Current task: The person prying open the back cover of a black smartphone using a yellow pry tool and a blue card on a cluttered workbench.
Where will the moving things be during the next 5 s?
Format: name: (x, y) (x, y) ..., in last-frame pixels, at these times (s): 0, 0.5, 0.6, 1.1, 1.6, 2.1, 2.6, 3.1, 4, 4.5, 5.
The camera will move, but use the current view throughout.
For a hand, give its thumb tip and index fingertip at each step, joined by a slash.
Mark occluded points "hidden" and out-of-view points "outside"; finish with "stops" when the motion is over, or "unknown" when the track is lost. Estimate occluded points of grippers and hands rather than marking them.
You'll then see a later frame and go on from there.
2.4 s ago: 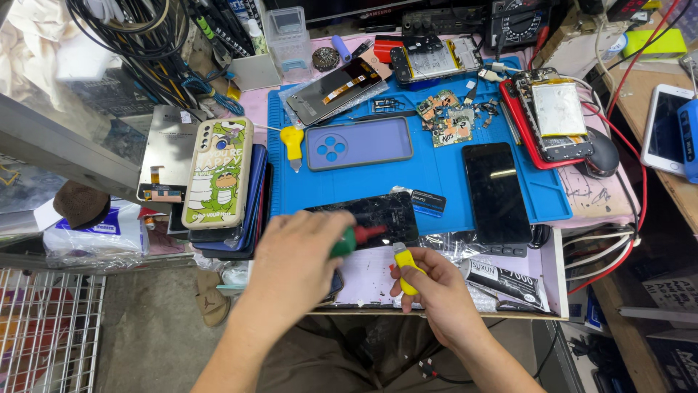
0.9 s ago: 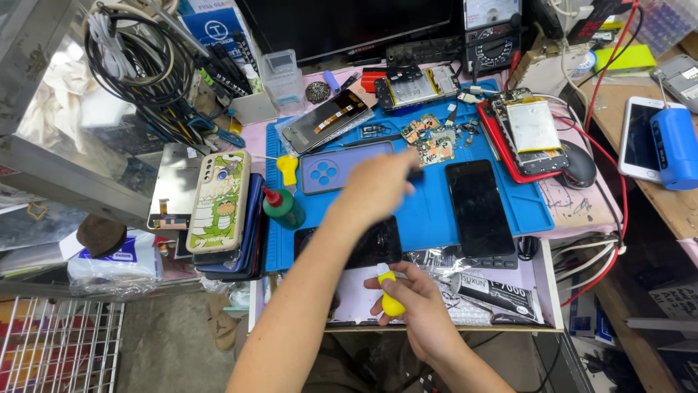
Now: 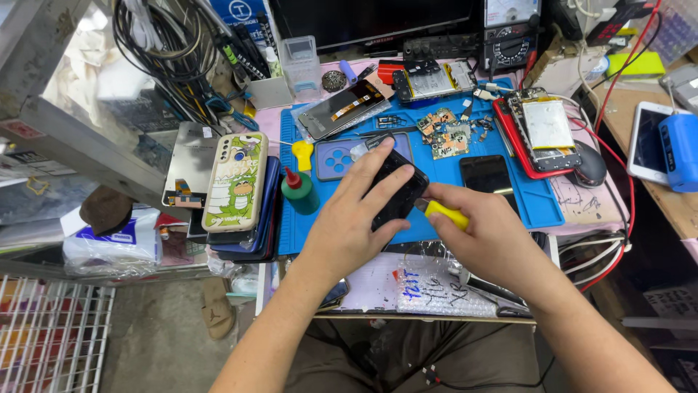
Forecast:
yellow pry tool: (444, 214) (413, 249) (416, 263) (432, 293) (439, 305) (459, 318) (432, 311) (433, 303) (443, 252) (431, 274) (419, 266)
black smartphone: (393, 194) (364, 224) (367, 232) (379, 256) (379, 264) (383, 266) (386, 267) (388, 270) (366, 243) (364, 247) (360, 249)
left hand: (408, 226)/(411, 167) (371, 242)/(356, 223) (367, 250)/(359, 235) (398, 280)/(376, 268) (398, 283)/(384, 277) (399, 281)/(386, 287) (402, 276)/(388, 285) (404, 275)/(393, 283) (353, 267)/(363, 246) (349, 268)/(362, 246) (351, 275)/(374, 250)
right hand: (428, 216)/(421, 192) (407, 262)/(405, 238) (409, 271)/(407, 248) (417, 289)/(423, 270) (427, 301)/(429, 281) (444, 309)/(446, 287) (430, 313)/(432, 286) (433, 311)/(431, 280) (435, 261)/(421, 236) (418, 274)/(410, 250) (413, 275)/(402, 245)

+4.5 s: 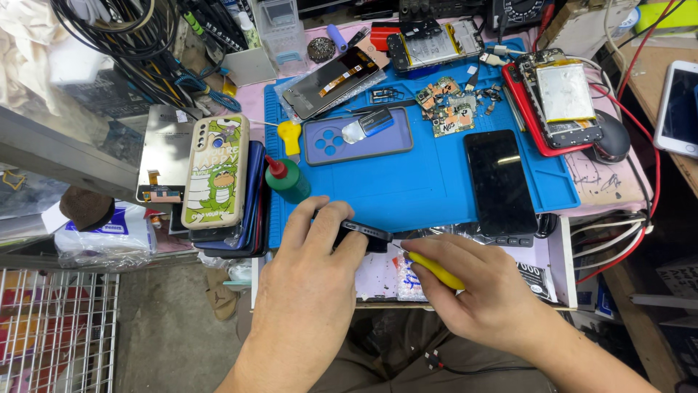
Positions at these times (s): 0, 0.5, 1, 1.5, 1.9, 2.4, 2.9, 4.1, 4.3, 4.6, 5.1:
yellow pry tool: (433, 270) (420, 260) (407, 251) (410, 262) (412, 269) (424, 277) hidden (408, 257) (405, 259) (421, 268) (416, 270)
black smartphone: (361, 234) (356, 234) (365, 239) (372, 252) (368, 253) (356, 247) (361, 253) (359, 245) (358, 243) (361, 243) (364, 250)
left hand: (339, 266)/(354, 241) (342, 273)/(367, 245) (348, 282)/(374, 250) (372, 314)/(389, 286) (366, 316)/(386, 283) (337, 303)/(361, 282) (353, 320)/(371, 290) (340, 303)/(364, 280) (338, 299)/(362, 273) (341, 297)/(363, 276) (351, 314)/(371, 286)
right hand: (418, 269)/(410, 243) (413, 269)/(400, 237) (418, 266)/(408, 248) (427, 290)/(416, 262) (421, 279)/(412, 258) (418, 280)/(410, 258) (418, 285)/(401, 256) (405, 261)/(392, 241) (417, 267)/(399, 244) (417, 269)/(406, 249) (414, 273)/(406, 252)

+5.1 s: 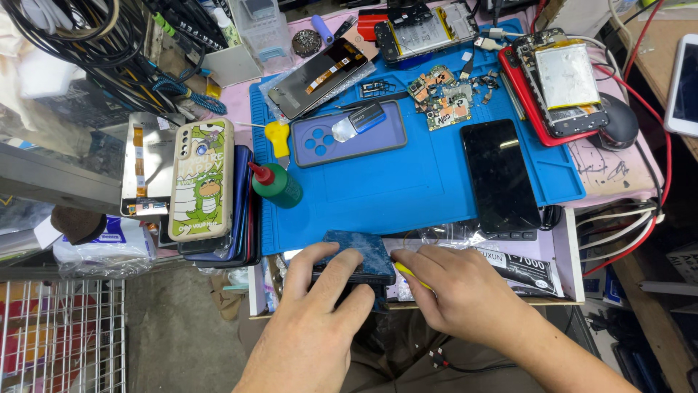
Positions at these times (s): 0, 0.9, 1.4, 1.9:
yellow pry tool: (410, 274) (403, 263) (442, 218) (452, 199)
black smartphone: (354, 257) (367, 255) (389, 189) (382, 206)
left hand: (343, 323)/(362, 294) (342, 293)/(364, 269) (387, 196)/(378, 171) (365, 200)/(372, 188)
right hand: (408, 276)/(399, 256) (397, 263)/(391, 249) (426, 226)/(420, 215) (437, 207)/(436, 185)

